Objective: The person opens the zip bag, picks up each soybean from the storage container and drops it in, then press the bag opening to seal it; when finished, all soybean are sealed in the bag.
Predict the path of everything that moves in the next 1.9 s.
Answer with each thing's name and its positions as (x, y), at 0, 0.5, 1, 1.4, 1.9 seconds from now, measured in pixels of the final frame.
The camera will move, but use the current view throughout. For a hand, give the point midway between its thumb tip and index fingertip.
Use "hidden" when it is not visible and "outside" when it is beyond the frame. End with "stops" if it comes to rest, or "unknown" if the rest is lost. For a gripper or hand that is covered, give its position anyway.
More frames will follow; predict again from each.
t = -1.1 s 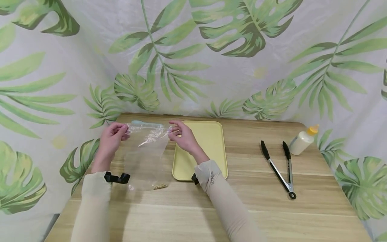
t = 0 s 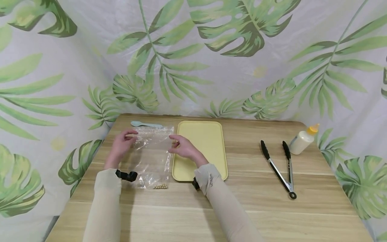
left hand: (130, 135) (133, 138) (135, 141) (135, 143) (135, 139)

